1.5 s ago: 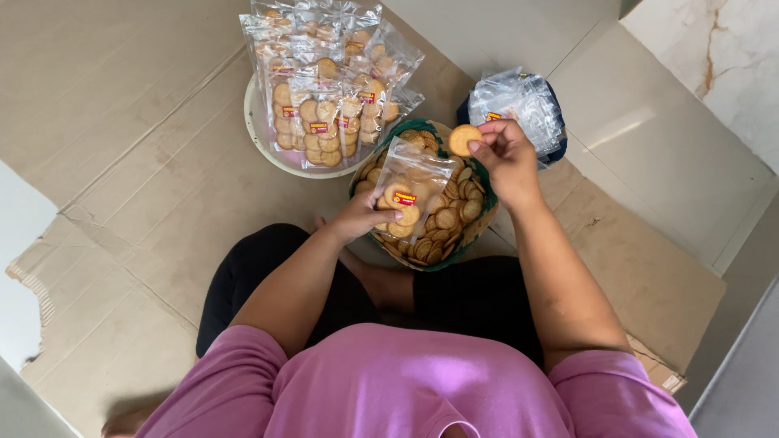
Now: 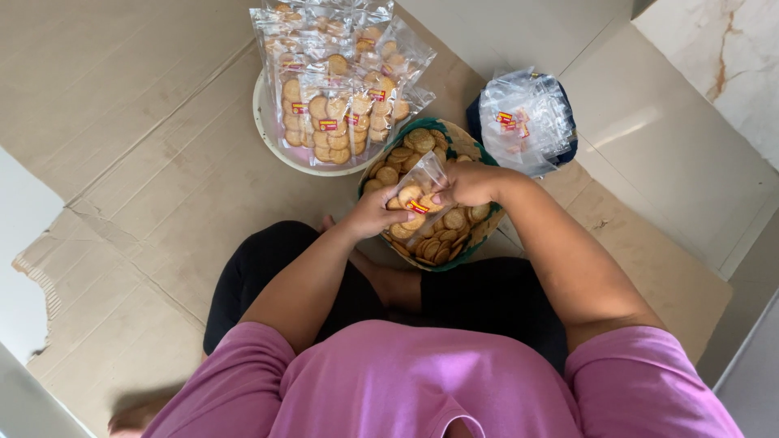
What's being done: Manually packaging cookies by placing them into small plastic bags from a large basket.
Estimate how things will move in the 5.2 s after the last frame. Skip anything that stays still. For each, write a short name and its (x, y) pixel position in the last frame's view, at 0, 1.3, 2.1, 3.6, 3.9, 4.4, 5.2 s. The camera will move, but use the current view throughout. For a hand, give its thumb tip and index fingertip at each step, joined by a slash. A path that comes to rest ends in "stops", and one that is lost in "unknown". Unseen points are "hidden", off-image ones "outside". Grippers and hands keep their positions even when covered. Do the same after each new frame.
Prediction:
clear plastic cookie bag with red and yellow label: (416, 198) (414, 197) (389, 171) (410, 195) (416, 197) stops
round golden cookie: (431, 202) (426, 203) (399, 175) hidden hidden hidden hidden
round golden cookie: hidden hidden hidden (470, 143) (443, 159) (439, 166) (427, 192)
left hand: (418, 223)/(416, 200) (419, 220)/(418, 197) (386, 182)/(383, 169) (409, 212)/(411, 186) (412, 216)/(416, 190) (416, 221)/(422, 196) (417, 220)/(421, 197)
right hand: (435, 202)/(437, 197) (435, 194)/(431, 182) (431, 213)/(431, 197) (479, 147)/(487, 137) (448, 168)/(454, 153) (446, 172)/(453, 160) (438, 190)/(439, 179)

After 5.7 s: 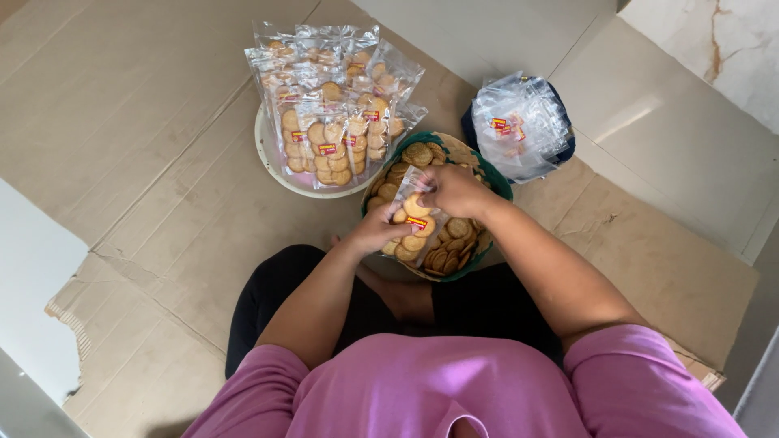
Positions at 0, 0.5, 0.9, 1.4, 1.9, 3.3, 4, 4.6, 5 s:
clear plastic cookie bag with red and yellow label: (414, 218) (427, 212) (398, 205) (380, 191) (382, 188) (416, 214) stops
round golden cookie: (416, 204) (420, 200) (386, 194) (370, 184) (373, 182) (409, 210) (413, 215) stops
round golden cookie: hidden hidden hidden hidden hidden (450, 171) (444, 187) hidden hidden
left hand: (420, 235)/(419, 215) (432, 217)/(429, 208) (404, 208)/(401, 197) (384, 193)/(378, 184) (386, 196)/(380, 184) (418, 229)/(418, 206) (419, 234)/(421, 213) stops
right hand: (420, 205)/(423, 194) (424, 187)/(421, 180) (445, 202)/(445, 192) (455, 226)/(449, 205) (449, 212)/(450, 200) (451, 176)/(458, 160) (445, 188)/(451, 176) (431, 206)/(436, 208) (434, 205)/(436, 212)

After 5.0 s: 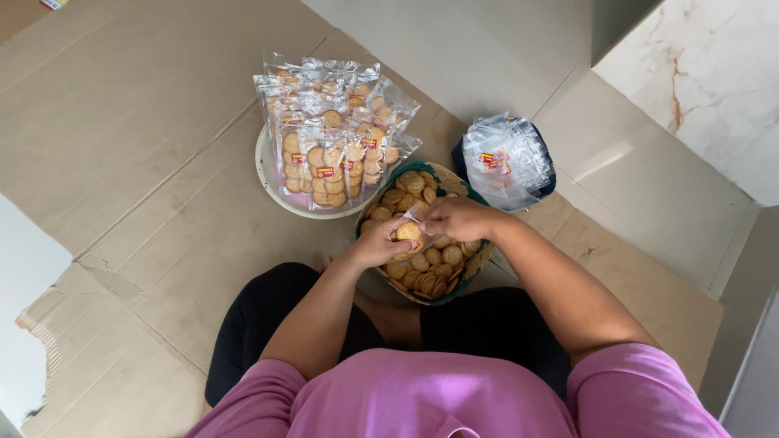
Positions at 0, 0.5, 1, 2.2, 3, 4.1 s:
clear plastic cookie bag with red and yellow label: (411, 229) (411, 228) (415, 234) (405, 239) (392, 257) (393, 243)
left hand: (414, 250)/(416, 228) (413, 250)/(417, 227) (418, 254)/(423, 230) (410, 251)/(416, 223) (405, 245)/(404, 242) (391, 213)/(396, 220)
right hand: (426, 222)/(427, 230) (432, 232)/(432, 226) (435, 236)/(439, 236) (426, 238)/(430, 226) (416, 251)/(414, 242) (421, 216)/(423, 212)

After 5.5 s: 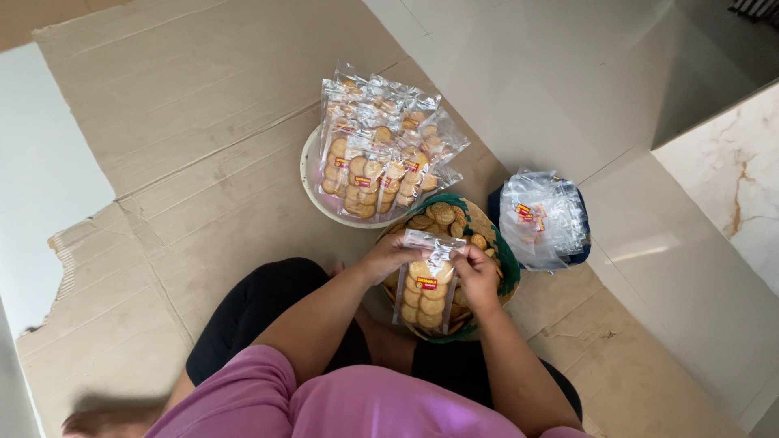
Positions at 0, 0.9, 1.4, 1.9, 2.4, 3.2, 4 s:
left hand: (429, 252)/(427, 249) (428, 258)/(429, 252) (421, 250)/(421, 250) (422, 251)/(422, 250) (414, 244)/(413, 244) stops
right hand: (454, 255)/(455, 264) (434, 251)/(439, 253) (448, 247)/(445, 254) (440, 250)/(439, 254) (453, 248)/(449, 259) (453, 244)/(449, 251) (455, 241)/(453, 244)

